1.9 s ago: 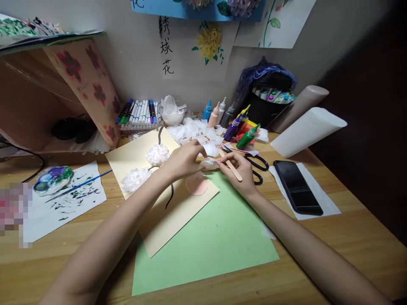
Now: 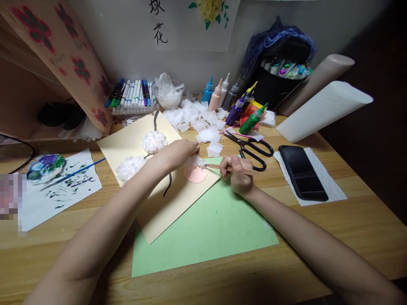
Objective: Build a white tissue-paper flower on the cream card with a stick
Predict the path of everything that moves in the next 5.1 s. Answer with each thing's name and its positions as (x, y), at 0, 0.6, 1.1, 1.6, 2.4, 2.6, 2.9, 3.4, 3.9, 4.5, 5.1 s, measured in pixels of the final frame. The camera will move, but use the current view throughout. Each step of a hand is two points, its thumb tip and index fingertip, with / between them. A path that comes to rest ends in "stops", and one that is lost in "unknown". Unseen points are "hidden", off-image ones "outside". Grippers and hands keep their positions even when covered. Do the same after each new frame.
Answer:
wooden craft stick: (230, 169) (227, 166) (225, 168) (239, 151) (235, 148) (232, 153) (235, 176) (222, 179) (224, 161) (217, 187) (217, 180)
white tissue square: (215, 149) (215, 149) (215, 149) (215, 149) (210, 151) (206, 162) (199, 170) (197, 166) (194, 162) stops
left hand: (192, 154)/(198, 156) (190, 155)/(198, 157) (191, 157)/(198, 159) (189, 157)/(198, 158) (204, 150)/(205, 151) (202, 157)/(201, 160) (194, 165)/(194, 166) (193, 160)/(193, 158) (182, 157)/(188, 156) stops
right hand: (232, 155)/(224, 177) (225, 152)/(220, 175) (225, 155)/(219, 176) (226, 138)/(224, 161) (214, 150)/(223, 147) (219, 149)/(222, 151) (244, 164)/(227, 185) (219, 172)/(215, 186) (221, 145)/(215, 169) (210, 181)/(212, 194) (213, 173)/(210, 188)

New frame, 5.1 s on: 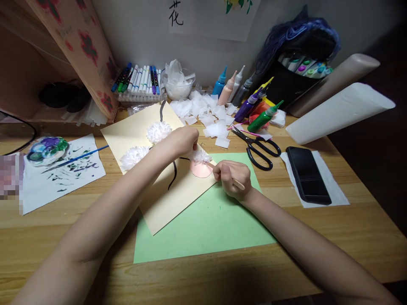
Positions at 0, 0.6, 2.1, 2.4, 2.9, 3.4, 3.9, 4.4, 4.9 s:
wooden craft stick: (225, 175) (252, 152) (242, 142) (248, 159) (215, 180) (213, 167) (211, 173) (212, 168) (215, 161)
white tissue square: hidden hidden (215, 144) (188, 166) (194, 162) (196, 157) stops
left hand: (189, 151)/(194, 149) (188, 151)/(194, 151) (208, 141)/(205, 144) (188, 157)/(187, 157) (191, 153)/(193, 154) (184, 153)/(187, 154) stops
right hand: (222, 167)/(217, 182) (236, 141)/(232, 156) (225, 142)/(232, 141) (241, 149)/(226, 151) (210, 177)/(203, 183) (207, 159)/(203, 174) (206, 164)/(203, 181) (207, 160)/(204, 176) (209, 147)/(204, 171)

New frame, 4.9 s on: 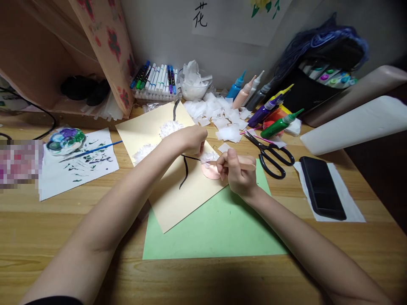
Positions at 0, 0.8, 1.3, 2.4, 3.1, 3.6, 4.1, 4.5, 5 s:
wooden craft stick: (231, 164) (230, 159) (229, 162) (229, 163) (229, 162) (262, 142) (251, 150) (250, 155) (242, 174)
white tissue square: (225, 147) (225, 147) (225, 147) (225, 147) (225, 147) (225, 147) (228, 148) (216, 161) (205, 167)
left hand: (196, 153)/(199, 154) (196, 153)/(199, 153) (197, 153)/(200, 154) (202, 159)/(197, 159) (203, 159)/(196, 159) (195, 155)/(195, 156) (205, 151)/(208, 145) (219, 161)/(213, 161) (204, 164)/(201, 165)
right hand: (228, 150)/(219, 173) (222, 145)/(218, 172) (222, 147)/(218, 172) (223, 149)/(216, 172) (221, 147)/(219, 173) (239, 135)/(239, 152) (234, 152)/(235, 152) (227, 161)/(233, 159) (236, 160)/(230, 182)

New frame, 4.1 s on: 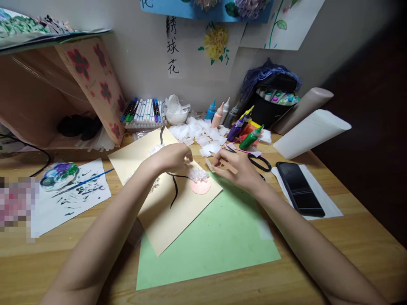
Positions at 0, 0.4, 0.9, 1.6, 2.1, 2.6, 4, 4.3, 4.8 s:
wooden craft stick: (228, 164) (225, 170) (219, 188) (213, 186) (211, 184) (210, 188) (211, 184) (212, 181) (225, 175)
white tissue square: (210, 164) (199, 178) (191, 184) (193, 178) stops
left hand: (190, 169)/(194, 163) (200, 178)/(197, 178) (191, 181)/(189, 183) (190, 177)/(190, 179) (190, 176)/(188, 181) (189, 176)/(188, 180) (188, 177)/(187, 182) (189, 177)/(187, 182) (188, 172)/(183, 182)
right hand: (215, 168)/(215, 168) (207, 177)/(213, 175) (211, 176)/(211, 196) (203, 180)/(208, 195) (201, 175)/(208, 192) (202, 179)/(206, 196) (205, 171)/(206, 191) (206, 169)/(207, 190) (222, 157)/(216, 181)

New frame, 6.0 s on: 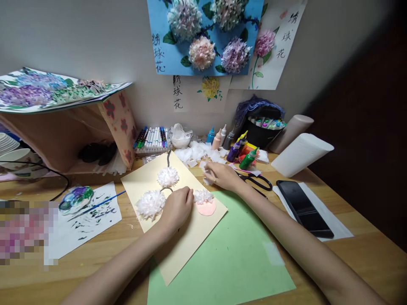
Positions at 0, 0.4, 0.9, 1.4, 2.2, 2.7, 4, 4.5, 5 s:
wooden craft stick: (210, 170) (196, 146) hidden hidden hidden hidden (238, 185) (288, 234) (289, 239)
pile of white tissue squares: (199, 156) (202, 161) (207, 175) (207, 168) stops
left hand: (191, 190)/(190, 202) (190, 191)/(190, 202) (190, 191)/(190, 203) (190, 191)/(190, 203) (189, 190)/(189, 202) (188, 191)/(189, 202) (192, 192)/(188, 202) (193, 191)/(190, 200) (220, 213)/(215, 217)
right hand: (205, 172)/(205, 169) (190, 153)/(190, 149) (199, 161)/(199, 162) (193, 139)/(192, 141) (198, 146)/(195, 148) (190, 142)/(192, 138) (230, 184)/(227, 182) (277, 248)/(276, 243) (275, 245)/(276, 245)

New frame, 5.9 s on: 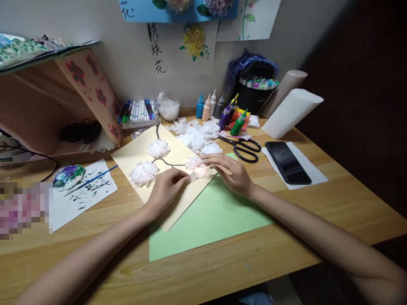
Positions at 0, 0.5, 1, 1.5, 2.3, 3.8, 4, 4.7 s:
wooden craft stick: (219, 167) (215, 169) (212, 167) (214, 166) (210, 167) (212, 164) stops
white tissue square: (194, 176) (193, 174) (192, 174) (190, 166) stops
left hand: (188, 178)/(190, 179) (185, 175)/(187, 178) (184, 175)/(187, 177) (185, 168)/(186, 171) stops
right hand: (215, 166)/(203, 164) (211, 171)/(205, 169) (208, 170)/(203, 168) (211, 169)/(206, 167) (206, 169)/(200, 169) (208, 165)/(204, 166) stops

